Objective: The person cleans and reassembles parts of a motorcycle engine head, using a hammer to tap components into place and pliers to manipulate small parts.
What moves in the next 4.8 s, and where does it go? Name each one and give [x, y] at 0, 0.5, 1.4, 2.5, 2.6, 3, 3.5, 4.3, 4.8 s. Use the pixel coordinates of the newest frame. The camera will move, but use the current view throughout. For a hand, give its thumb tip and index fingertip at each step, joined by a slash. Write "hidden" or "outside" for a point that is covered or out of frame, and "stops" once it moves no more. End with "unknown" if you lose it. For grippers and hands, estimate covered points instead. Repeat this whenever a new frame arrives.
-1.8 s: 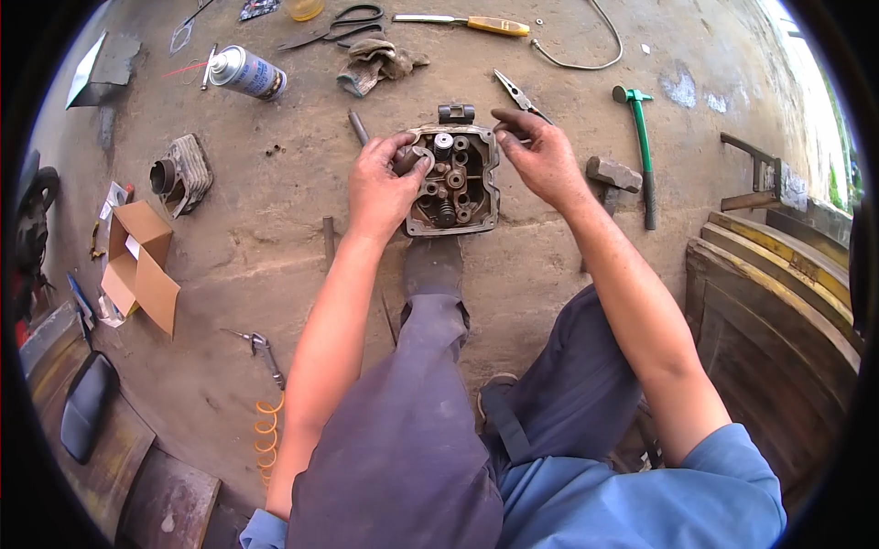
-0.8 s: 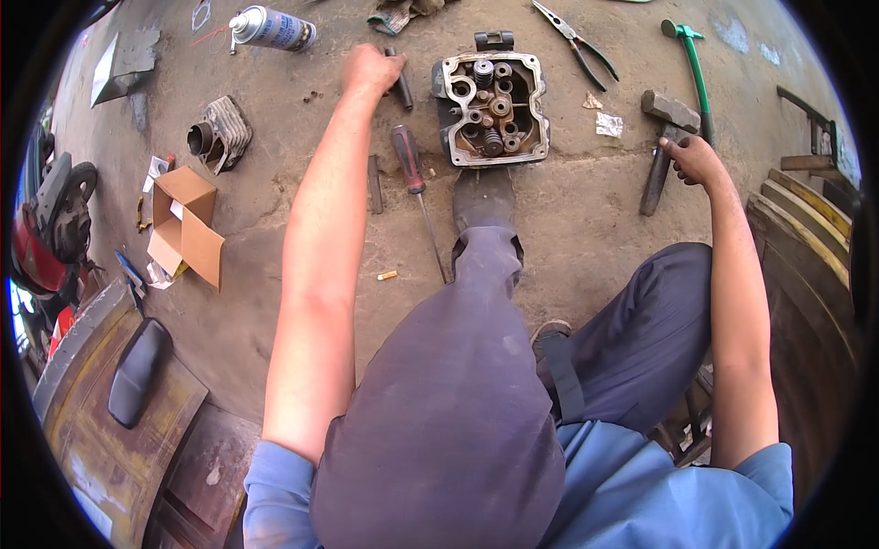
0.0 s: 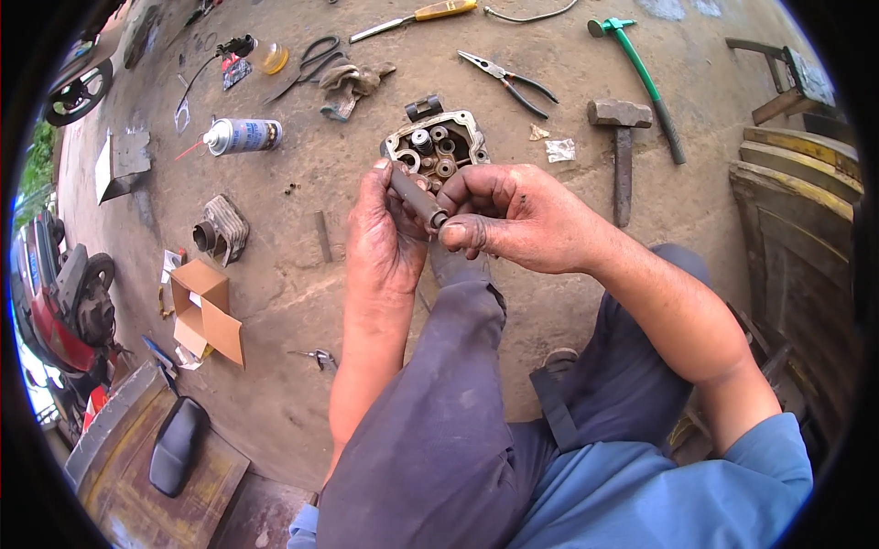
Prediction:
short sledge hammer: [621, 141] [621, 141] [621, 141] [627, 144] [626, 144] [626, 144] [628, 142] [623, 100] [293, 1]
long metal tube punch: [416, 196] [431, 195] [393, 169] [436, 114] [437, 115] [443, 117] [439, 114] [387, 105] [394, 104]
left hand: [371, 163]/[394, 165] [394, 167]/[416, 174] [348, 127]/[369, 158] [367, 56]/[380, 97] [368, 57]/[380, 97] [383, 57]/[391, 96] [390, 71]/[402, 100] [410, 85]/[424, 113] [420, 88]/[429, 110]
right hand: [440, 231]/[434, 224] [458, 214]/[452, 223] [550, 161]/[554, 153] [606, 156]/[628, 149] [604, 155]/[627, 148] [606, 154]/[628, 147] [606, 156]/[624, 150] [617, 125]/[618, 123] [404, 55]/[441, 44]

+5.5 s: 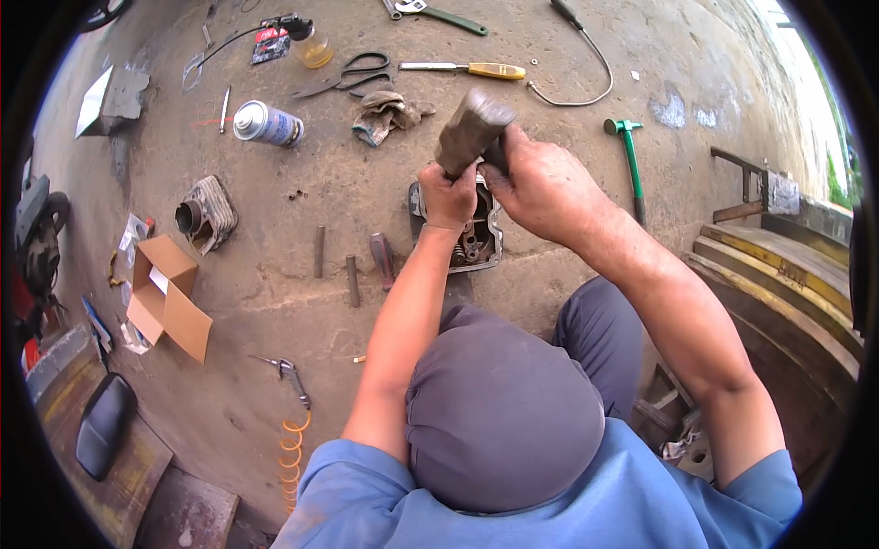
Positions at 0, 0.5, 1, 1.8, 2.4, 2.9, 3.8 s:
short sledge hammer: [482, 140] [596, 189] [610, 234] [605, 238] [602, 236] [602, 236] [602, 247]
long metal tube punch: [435, 168] [429, 171] [430, 182] [414, 177] [425, 183] [425, 175] [405, 234]
left hand: [471, 151]/[469, 168] [445, 147]/[450, 173] [427, 137]/[431, 167] [409, 134]/[410, 153] [394, 127]/[401, 156] [404, 115]/[408, 147] [426, 225]/[426, 209]
right hand: [490, 171]/[512, 149] [584, 184]/[594, 203] [602, 228]/[602, 239] [598, 234]/[599, 244] [597, 233]/[600, 245] [596, 233]/[598, 243] [595, 252]/[608, 256]

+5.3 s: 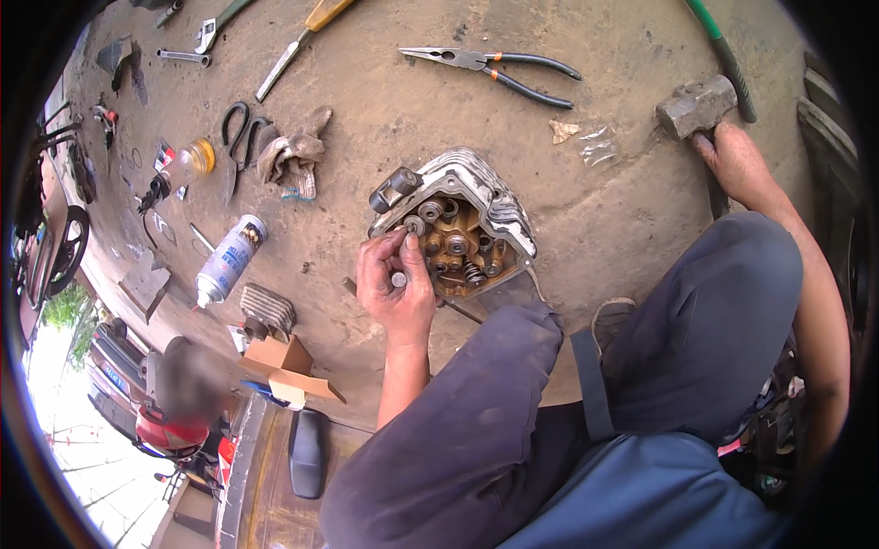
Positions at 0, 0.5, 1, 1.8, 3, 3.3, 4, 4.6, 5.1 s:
short sledge hammer: [702, 124] [683, 97] [692, 79] [688, 74] [682, 106] [683, 106] [694, 100] [265, 236] [617, 151]
long metal tube punch: [398, 280] [383, 314] [384, 346] [373, 333] [358, 255] [361, 252] [358, 209] [373, 204] [365, 236]
left hand: [411, 238]/[402, 234] [392, 286]/[380, 281] [345, 337]/[352, 326] [358, 316]/[380, 319] [294, 219]/[345, 238] [297, 210]/[347, 230] [361, 170]/[389, 193] [370, 176]/[392, 188] [314, 192]/[350, 217]
right hand: [696, 138]/[707, 128] [677, 117]/[693, 110] [688, 102]/[708, 104] [692, 117]/[697, 101] [672, 116]/[697, 122] [669, 116]/[694, 122] [684, 121]/[696, 116] [344, 286]/[347, 212] [578, 201]/[607, 165]

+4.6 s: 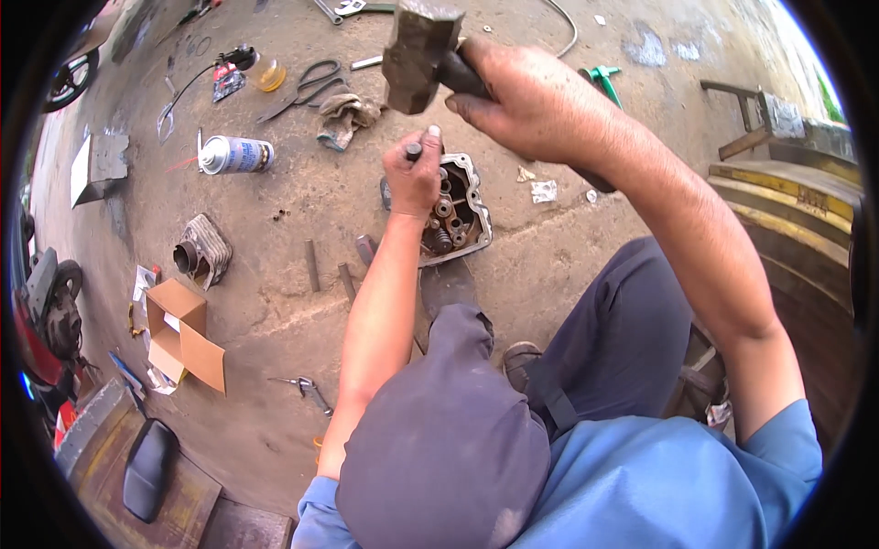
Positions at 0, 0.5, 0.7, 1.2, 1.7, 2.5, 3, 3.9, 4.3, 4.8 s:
short sledge hammer: [450, 69] [572, 130] [585, 123] [570, 128] [413, 32] [577, 123] [564, 114] [417, 107] [531, 85] [579, 145]
long metal tube punch: [415, 152] [398, 168] [400, 167] [401, 160] [409, 158] [379, 163] [395, 168] [403, 164] [396, 170] [386, 159]
left hand: [430, 131]/[431, 150] [392, 119]/[399, 150] [390, 118]/[399, 149] [411, 120]/[419, 150] [438, 131]/[432, 155] [377, 121]/[386, 153] [402, 123]/[413, 150] [422, 143]/[423, 156] [398, 131]/[407, 160] [394, 121]/[408, 144]
right hand: [464, 107]/[483, 86] [554, 141]/[565, 146] [565, 137]/[580, 150] [555, 148]/[562, 156] [466, 77]/[489, 44] [561, 133]/[574, 141] [553, 128]/[562, 135] [436, 124]/[456, 104] [517, 104]/[530, 107] [565, 147]/[578, 153]

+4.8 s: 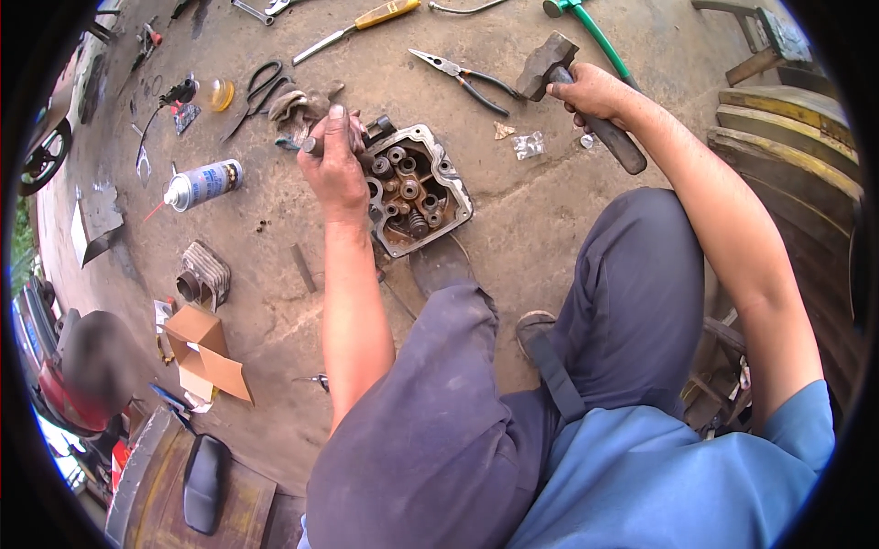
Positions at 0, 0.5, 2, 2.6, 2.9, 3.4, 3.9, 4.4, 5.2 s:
short sledge hammer: [563, 85] [572, 96] [588, 117] [590, 122] [585, 121] [583, 117] [589, 117] [591, 110] [613, 107]
long metal tube punch: [335, 151] [284, 198] [344, 148] [353, 147] [359, 143] [356, 141] [348, 140] [323, 187] [321, 195]
left hand: [332, 110]/[355, 129] [280, 158]/[302, 184] [373, 203]/[339, 183] [374, 201]/[336, 188] [374, 198]/[338, 185] [376, 195]/[342, 183] [382, 185]/[347, 175] stops
right hand: [547, 90]/[564, 94] [566, 101]/[597, 113] [587, 124]/[608, 121] [589, 129]/[608, 125] [586, 126]/[606, 125] [582, 120]/[601, 120] [589, 124]/[609, 119] [586, 120]/[607, 120] [611, 119]/[624, 120]

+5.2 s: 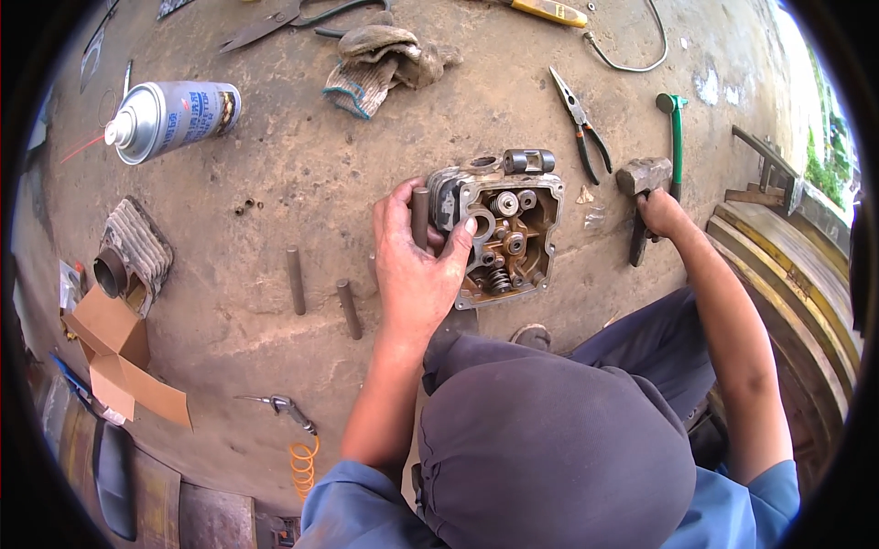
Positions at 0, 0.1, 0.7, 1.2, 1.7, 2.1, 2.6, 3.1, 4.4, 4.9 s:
short sledge hammer: [643, 189] [642, 190] [633, 194] [626, 191] [634, 183] [634, 181] [650, 183] [726, 235] [714, 186] [706, 221]
long metal tube punch: [420, 218] [421, 218] [451, 207] [423, 212] [323, 236] [331, 244] stops
short metal tube punch: [295, 280] [295, 280] [295, 280] [295, 280] [287, 272] [281, 265] [299, 262] [532, 198] hidden hidden
left hand: [470, 220]/[423, 184] [470, 221]/[425, 185] [455, 221]/[416, 180] [417, 220]/[390, 190] [319, 239]/[303, 222] [284, 277]/[268, 250] [248, 219]/[267, 228] [545, 129]/[517, 184] [549, 167]/[545, 161] [491, 120]/[486, 163]
right hand: [639, 200]/[645, 202] [636, 199]/[644, 205] [631, 202]/[645, 207] [625, 199]/[638, 201] [633, 191]/[643, 194] [630, 189]/[640, 195] [636, 181]/[641, 188] [708, 248]/[704, 218] [691, 245]/[703, 212] [702, 237]/[688, 242]

